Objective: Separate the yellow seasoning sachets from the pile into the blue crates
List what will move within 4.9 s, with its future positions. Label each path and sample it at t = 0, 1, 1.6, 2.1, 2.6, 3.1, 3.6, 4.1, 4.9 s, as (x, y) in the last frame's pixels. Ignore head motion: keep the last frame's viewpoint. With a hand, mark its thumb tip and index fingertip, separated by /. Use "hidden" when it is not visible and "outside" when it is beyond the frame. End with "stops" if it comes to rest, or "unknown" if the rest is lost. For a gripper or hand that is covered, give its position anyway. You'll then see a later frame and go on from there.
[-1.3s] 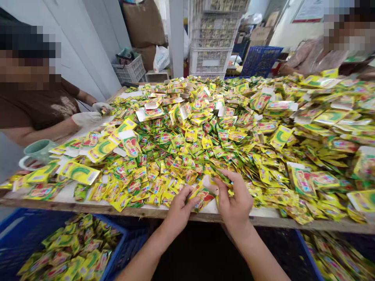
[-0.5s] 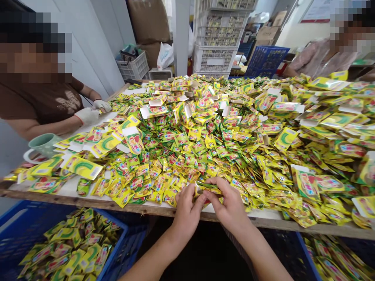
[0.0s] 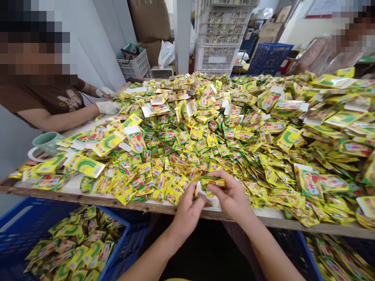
stack of yellow sachets: (212, 183) (208, 184) (208, 190) (206, 190) hidden hidden hidden hidden hidden
left hand: (204, 193)/(206, 187) (203, 192)/(207, 182) (193, 187)/(199, 181) (198, 191)/(204, 181) (200, 192)/(204, 189) (198, 186)/(202, 186) (203, 192)/(206, 190) (204, 196)/(204, 193) (207, 200)/(205, 197)
right hand: (208, 185)/(207, 179) (205, 185)/(203, 179) (205, 191)/(203, 196) (208, 189)/(207, 194) (201, 189)/(195, 188) (210, 179)/(206, 178) (214, 188)/(210, 198) (201, 194)/(200, 198) (208, 196)/(202, 193)

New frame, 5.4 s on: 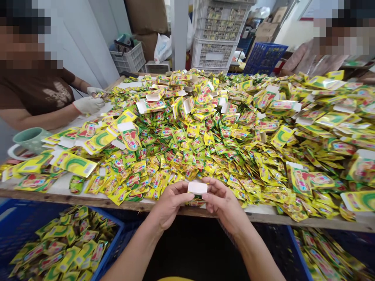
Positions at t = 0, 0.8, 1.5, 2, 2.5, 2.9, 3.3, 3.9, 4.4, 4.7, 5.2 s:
small yellow printed carton: (197, 194) (195, 194) (166, 191) hidden hidden hidden hidden hidden hidden hidden hidden
small yellow printed carton: hidden hidden hidden hidden hidden hidden hidden hidden (179, 120) (198, 183) (201, 191)
stack of yellow sachets: hidden hidden (230, 199) (215, 195) (213, 197) (217, 197) (202, 193) (200, 195) (205, 196) (204, 188) (207, 181)
left hand: (197, 194)/(199, 185) (196, 191)/(201, 185) (163, 182)/(162, 171) unknown
right hand: (205, 191)/(202, 181) (201, 190)/(198, 187) (238, 194)/(234, 193) (214, 200)/(211, 192) (216, 201)/(210, 199) (217, 200)/(218, 197) (205, 195)/(198, 187) (208, 197)/(202, 197) (206, 200)/(202, 195) (202, 195)/(198, 186) (212, 182)/(204, 181)

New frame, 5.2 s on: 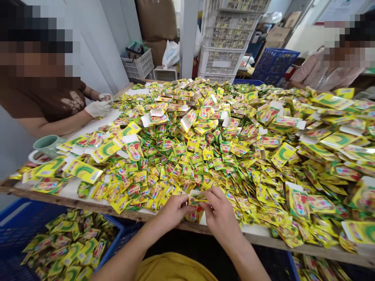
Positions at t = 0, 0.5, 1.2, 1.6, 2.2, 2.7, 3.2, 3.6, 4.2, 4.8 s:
small yellow printed carton: (195, 208) (192, 208) (191, 210) (192, 209) (192, 209) (190, 207) (196, 211) (194, 207) (194, 212) (165, 206)
left hand: (195, 208)/(188, 212) (197, 207)/(192, 213) (188, 205)/(196, 199) (186, 203)/(193, 198) (186, 201)/(193, 208) (192, 208)/(195, 202) (196, 210)/(201, 202) (194, 200)/(196, 194) (194, 215)/(199, 208) (166, 195)/(169, 190)
right hand: (204, 201)/(197, 198) (203, 201)/(201, 205) (200, 203)/(191, 203) (203, 203)/(189, 202) (203, 207)/(192, 202) (197, 204)/(193, 208) (199, 208)/(195, 205) (199, 201)/(197, 198) (204, 216)/(197, 206) (206, 156)/(207, 151)

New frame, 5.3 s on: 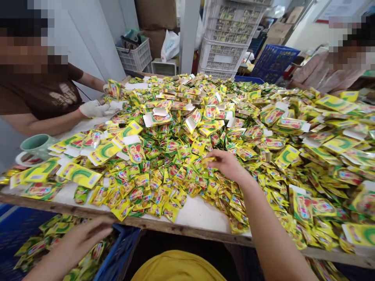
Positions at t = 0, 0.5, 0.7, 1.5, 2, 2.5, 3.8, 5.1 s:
small yellow printed carton: (193, 119) (194, 119) (195, 117) (213, 210) (211, 215) (206, 213) (206, 217) hidden
right hand: (211, 163)/(207, 158) (208, 175)/(198, 172) (211, 180)/(200, 175) (220, 199)/(217, 192) (228, 210)/(216, 206) (212, 210)/(209, 215) (213, 211)/(212, 214) (194, 208)/(194, 209)

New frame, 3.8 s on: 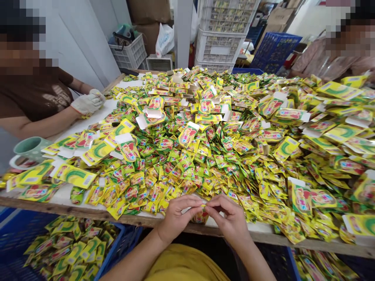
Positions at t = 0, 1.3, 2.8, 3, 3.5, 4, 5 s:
small yellow printed carton: (188, 134) (188, 134) (190, 130) (191, 133) (200, 196) (194, 206) (196, 210)
stack of yellow sachets: hidden (187, 211) (200, 205) (208, 205) (208, 186) hidden hidden
right hand: (206, 207)/(206, 209) (189, 205)/(189, 206) (201, 208)/(196, 205) (211, 207)/(206, 203) (210, 189)/(203, 185) (196, 201)/(195, 202) (199, 205)/(200, 198)

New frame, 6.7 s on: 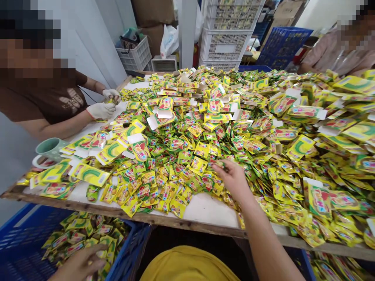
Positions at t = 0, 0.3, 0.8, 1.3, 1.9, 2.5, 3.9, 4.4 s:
small yellow printed carton: hidden hidden hidden (215, 128) (189, 184) (202, 205) stops
small yellow printed carton: hidden hidden hidden hidden (197, 172) (188, 178) stops
stack of yellow sachets: hidden (199, 167) (202, 172) (221, 186) (214, 170) (205, 192) hidden hidden
left hand: (107, 259)/(111, 251) (182, 175)/(186, 176) (194, 171)/(195, 172) (217, 132)/(221, 120) (189, 186)/(187, 178) (205, 207)/(205, 198) (211, 210)/(210, 195) (208, 213)/(208, 196)
right hand: (213, 167)/(214, 165) (195, 166)/(201, 164) (198, 171)/(202, 172) (218, 185)/(220, 187) (212, 170)/(211, 164) (210, 193)/(200, 190) (207, 201)/(205, 199) (201, 209)/(201, 207)

